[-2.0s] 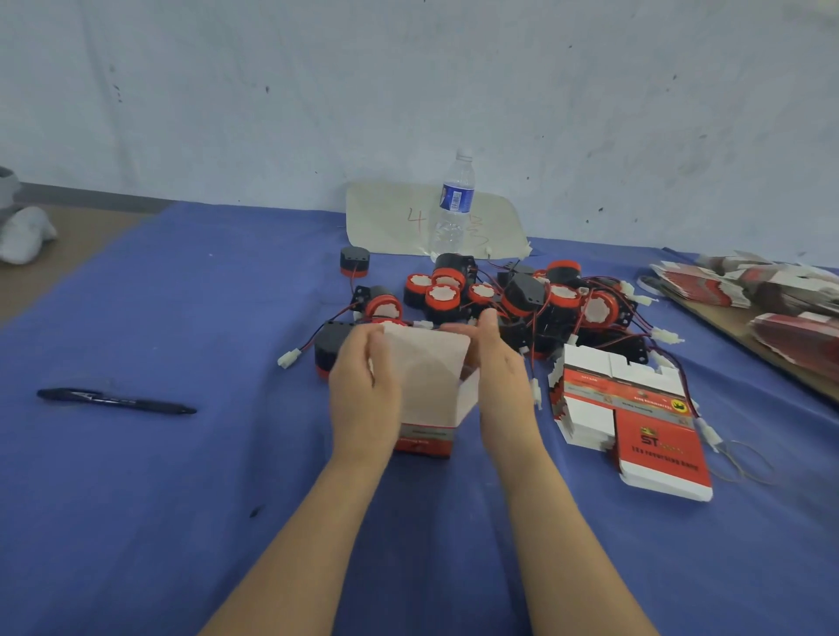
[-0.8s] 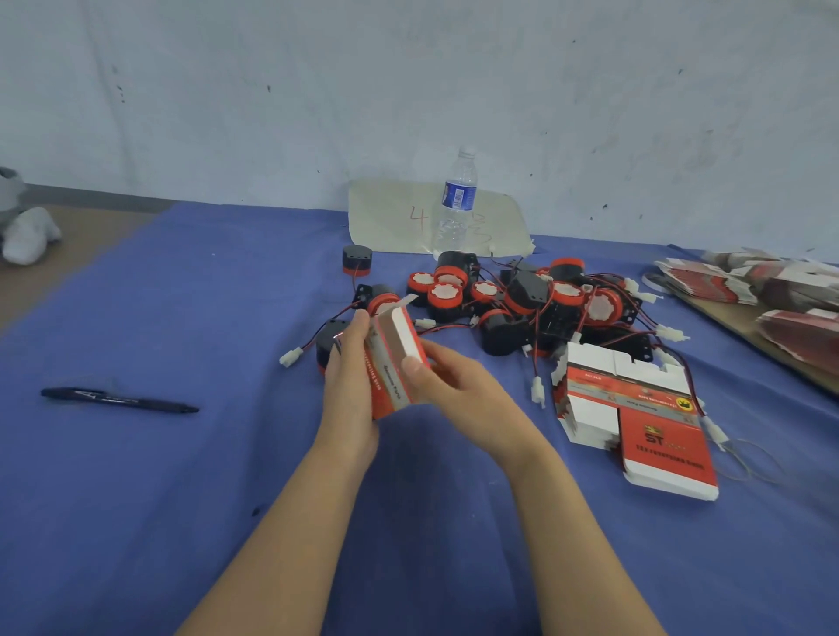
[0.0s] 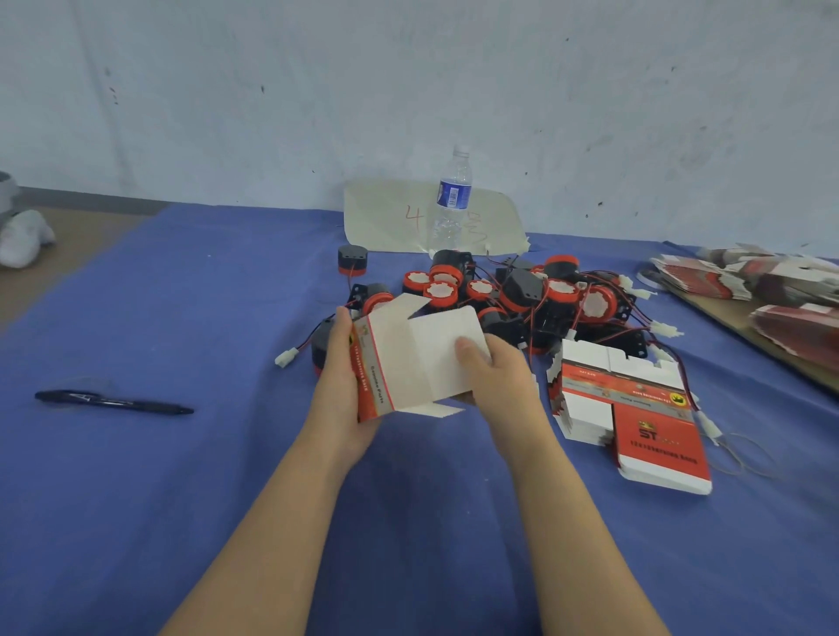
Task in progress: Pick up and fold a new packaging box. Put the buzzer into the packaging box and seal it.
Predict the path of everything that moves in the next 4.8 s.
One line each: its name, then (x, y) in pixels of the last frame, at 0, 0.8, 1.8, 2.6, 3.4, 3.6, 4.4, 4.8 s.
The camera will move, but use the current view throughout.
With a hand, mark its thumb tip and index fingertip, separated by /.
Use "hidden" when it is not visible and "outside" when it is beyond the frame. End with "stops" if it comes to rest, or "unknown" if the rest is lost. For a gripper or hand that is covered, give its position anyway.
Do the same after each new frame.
red and white packaging box: (406, 361) (448, 402) (322, 326) (393, 357) (422, 368) (407, 357) (405, 360) (420, 365)
red and black wired buzzer: (379, 331) (379, 331) (379, 331) (407, 331) (465, 317) (451, 318) (414, 370) (408, 369)
left hand: (343, 310)/(394, 306) (423, 327)/(427, 353) (267, 330)/(276, 317) (392, 342)/(404, 341) (449, 405)/(410, 335) (436, 392)/(364, 317) (427, 392)/(368, 311) (427, 386)/(358, 312)
right hand: (464, 337)/(453, 349) (488, 352)/(480, 342) (371, 357)/(371, 332) (391, 336)/(414, 298) (454, 312)/(488, 282) (431, 321)/(466, 285) (417, 361)/(412, 344) (506, 338)/(524, 322)

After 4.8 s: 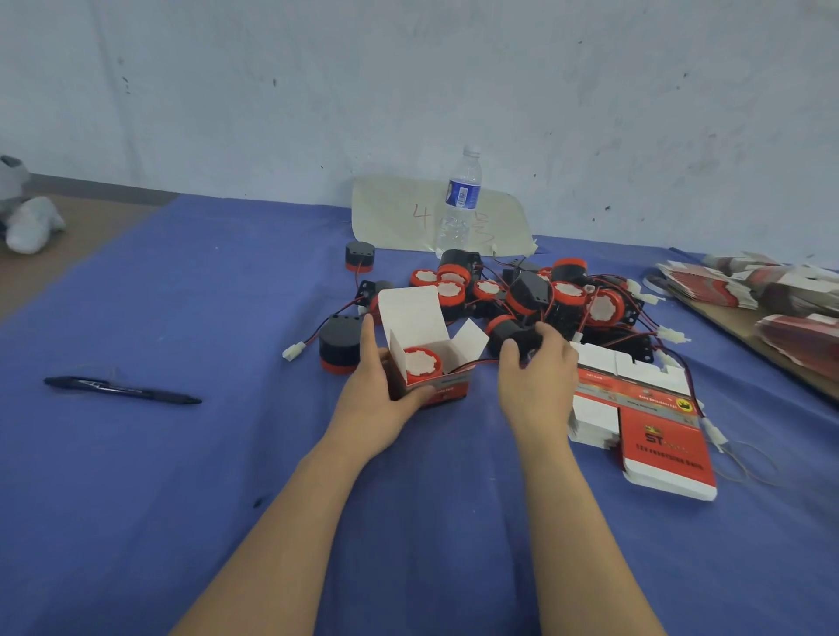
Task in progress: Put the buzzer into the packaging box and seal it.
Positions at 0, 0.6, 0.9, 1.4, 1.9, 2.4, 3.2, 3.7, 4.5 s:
left hand: (434, 384)/(367, 308) (430, 362)/(375, 335) (430, 368)/(400, 349) (434, 371)/(404, 354) (438, 366)/(400, 351) (449, 373)/(401, 350) (431, 369)/(397, 351) stops
right hand: (515, 339)/(532, 323) (518, 325)/(530, 295) (489, 322)/(498, 274) (480, 335)/(479, 339) (473, 359)/(455, 374) (455, 365)/(449, 376) (468, 389)/(460, 384) (476, 396)/(463, 406) (476, 330)/(465, 329)

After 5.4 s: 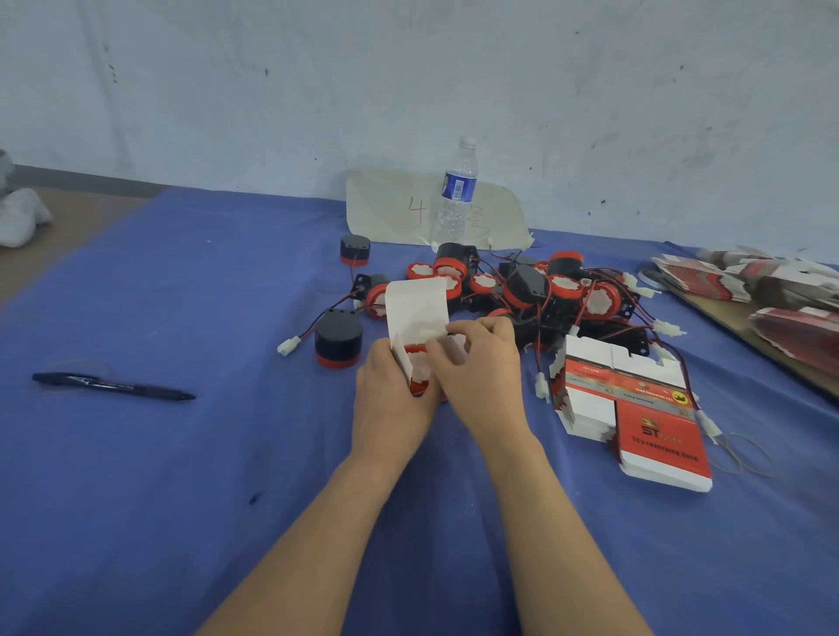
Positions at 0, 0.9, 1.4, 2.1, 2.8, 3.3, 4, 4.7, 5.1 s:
red and white packaging box: (419, 348) (434, 350) (445, 355) (434, 351) stops
red and black wired buzzer: (417, 366) (435, 370) (440, 373) (436, 371) stops
left hand: (447, 368)/(408, 349) (461, 375)/(425, 350) (462, 376)/(427, 349) (464, 375)/(426, 348) (455, 370)/(420, 350) (452, 368)/(415, 349) (453, 365)/(413, 348) (452, 365)/(411, 346) (454, 366)/(416, 351)
right hand: (433, 334)/(445, 322) (461, 342)/(466, 320) (498, 342)/(497, 315) (466, 338)/(443, 323) (482, 342)/(472, 334) (465, 341)/(464, 331) (467, 346)/(451, 332) (457, 342)/(458, 374) (461, 348)/(518, 303)

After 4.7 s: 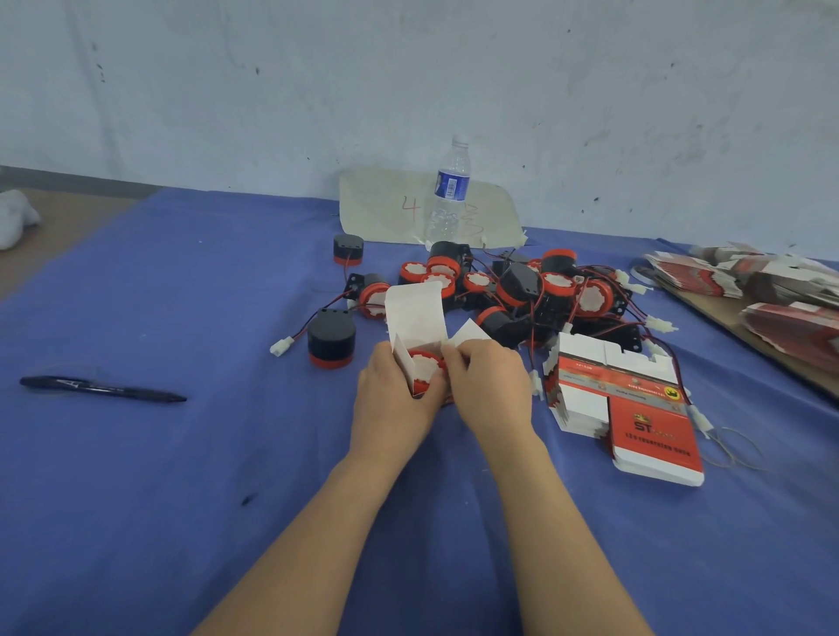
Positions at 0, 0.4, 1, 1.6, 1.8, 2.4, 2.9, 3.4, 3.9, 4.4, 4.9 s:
red and white packaging box: (423, 354) (426, 354) (438, 352) (449, 355) (447, 356) (420, 370) (426, 386) (427, 383) (428, 377) (426, 371) (415, 367)
red and black wired buzzer: (425, 370) (425, 371) (433, 372) (444, 376) (442, 376) (403, 371) hidden hidden hidden hidden hidden
left hand: (446, 363)/(405, 345) (448, 364)/(410, 350) (447, 376)/(421, 341) (454, 387)/(435, 348) (454, 383)/(434, 348) (411, 355)/(392, 321) (396, 368)/(413, 351) (426, 370)/(433, 348) (418, 353)/(424, 337) (400, 361)/(405, 321) (391, 346)/(363, 319)
right hand: (451, 340)/(452, 372) (454, 346)/(511, 300) (461, 360)/(453, 360) (463, 347)/(464, 352) (460, 346)/(463, 346) (435, 356)/(432, 336) (432, 375)/(424, 355) (432, 381)/(423, 346) (443, 352)/(432, 339) (433, 361)/(424, 347) (431, 356)/(440, 332)

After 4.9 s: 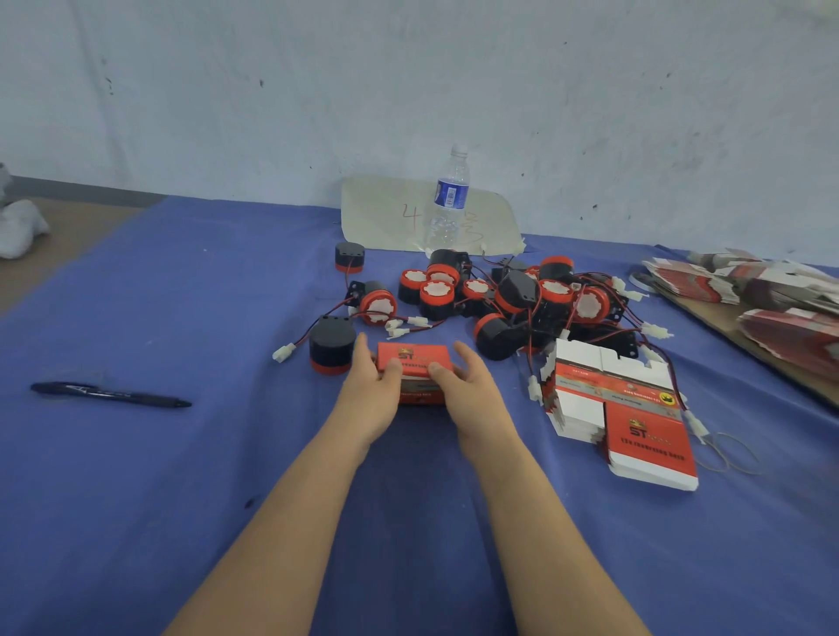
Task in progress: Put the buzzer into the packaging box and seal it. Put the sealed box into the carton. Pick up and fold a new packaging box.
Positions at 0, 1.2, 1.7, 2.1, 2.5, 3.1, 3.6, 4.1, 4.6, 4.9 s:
red and white packaging box: (414, 372) outside hidden hidden hidden hidden hidden hidden hidden hidden
red and white packaging box: (621, 404) (621, 404) (621, 404) (623, 402) (627, 387) (434, 300) (423, 328) (421, 356) (433, 351) (416, 351)
left hand: (391, 352)/(363, 326) outside outside (594, 395)/(563, 371) (611, 385)/(597, 370) (460, 284)/(430, 267) (434, 331)/(408, 301) (403, 312)/(398, 317) (395, 328)/(392, 293) (372, 336)/(386, 283)
right hand: (430, 362)/(439, 339) outside outside (676, 443)/(658, 432) (666, 424)/(695, 384) (455, 306)/(460, 277) (452, 311)/(442, 294) (446, 303)/(422, 326) (464, 332)/(445, 303) (439, 312)/(432, 274)

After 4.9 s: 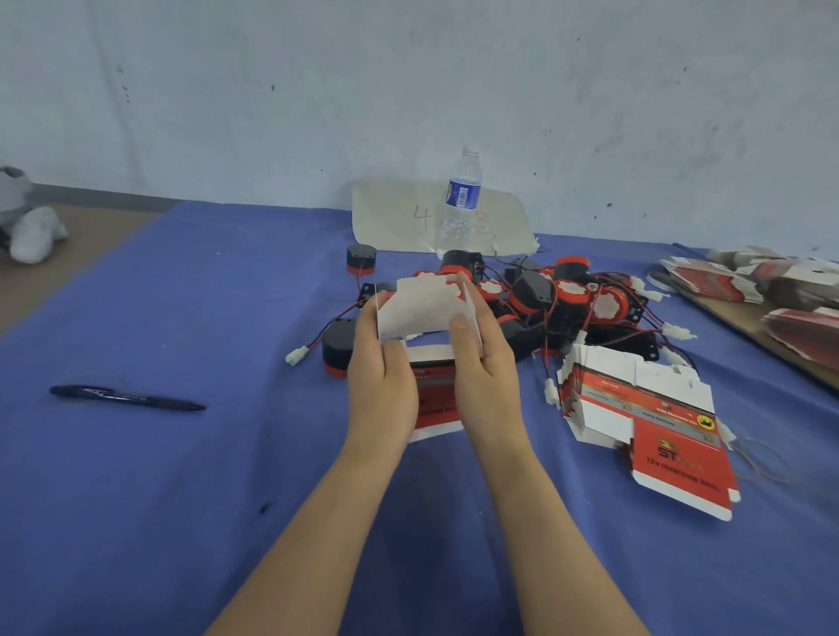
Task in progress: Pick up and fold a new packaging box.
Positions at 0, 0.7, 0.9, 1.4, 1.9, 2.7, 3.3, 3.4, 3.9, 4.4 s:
red and white packaging box: (430, 354) (444, 345) (443, 346) (439, 349) (438, 352) (433, 369) (452, 327) (429, 331) (438, 336) (440, 338)
left hand: (385, 339)/(399, 285) (417, 300)/(439, 280) (415, 304)/(428, 277) (401, 308)/(405, 277) (413, 317)/(412, 290) (398, 337)/(408, 292) (413, 318)/(396, 289) (422, 321)/(409, 292) (422, 337)/(392, 297) (421, 335)/(396, 291)
right hand: (454, 314)/(447, 275) (463, 330)/(458, 296) (461, 333)/(456, 295) (464, 339)/(469, 292) (457, 343)/(455, 277) (430, 346)/(423, 316) (453, 320)/(472, 282) (430, 330)/(445, 291) (455, 320)/(435, 315) (468, 312)/(425, 314)

